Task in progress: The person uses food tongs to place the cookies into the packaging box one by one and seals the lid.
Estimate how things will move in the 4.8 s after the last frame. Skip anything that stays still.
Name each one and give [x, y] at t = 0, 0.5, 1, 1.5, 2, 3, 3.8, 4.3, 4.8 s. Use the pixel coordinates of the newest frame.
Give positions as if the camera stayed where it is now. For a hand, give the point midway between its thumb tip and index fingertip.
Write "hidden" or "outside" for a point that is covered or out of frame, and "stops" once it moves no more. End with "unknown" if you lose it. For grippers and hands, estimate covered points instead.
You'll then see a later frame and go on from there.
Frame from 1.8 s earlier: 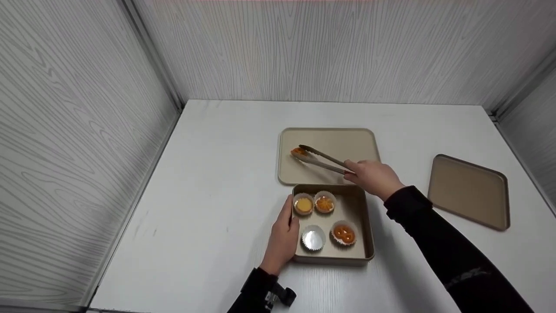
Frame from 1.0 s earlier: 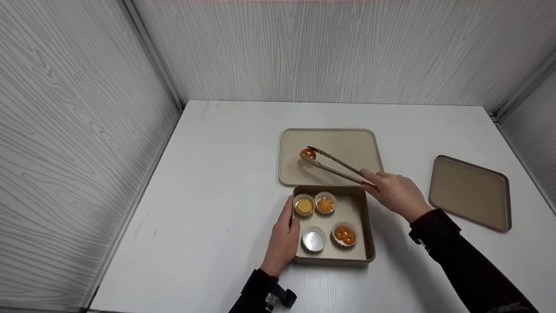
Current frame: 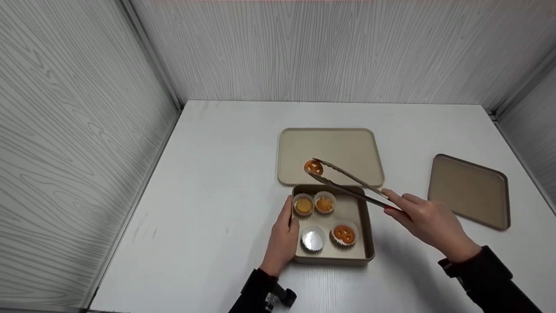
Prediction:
metal tongs with red handles: [374, 196] [382, 219] [382, 239] [379, 245] [377, 244] [394, 228] [414, 194] [420, 196] [419, 202]
brown pretzel-shaped cookie: [314, 168] [317, 201] [316, 227] [315, 236] stops
right hand: [381, 198] [393, 220] [395, 239] [392, 245] [389, 244] [406, 231] [423, 206] [426, 212] [423, 214]

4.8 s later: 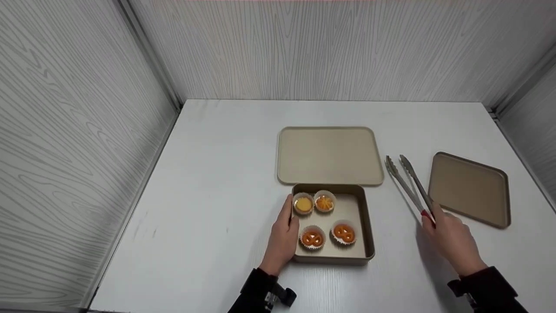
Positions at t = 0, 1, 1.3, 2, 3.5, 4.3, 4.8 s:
metal tongs with red handles: [419, 200] [409, 209] stops
square gold tin lid: [470, 190] [470, 190] [470, 190] [470, 190] [469, 172] [432, 175] [406, 184]
right hand: [424, 213] [403, 213] [424, 196] [456, 208] [488, 179] [457, 169] [432, 170]

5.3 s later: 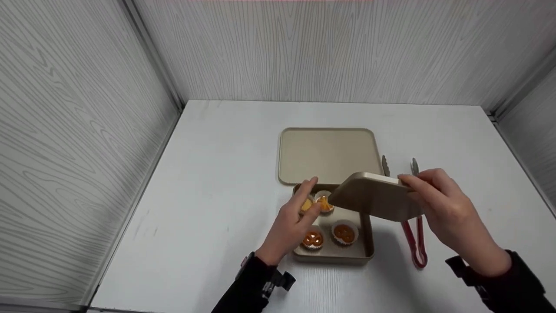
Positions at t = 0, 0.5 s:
square gold tin lid: [379, 197] [368, 205]
left hand: [314, 187] [334, 198]
right hand: [401, 182] [390, 187]

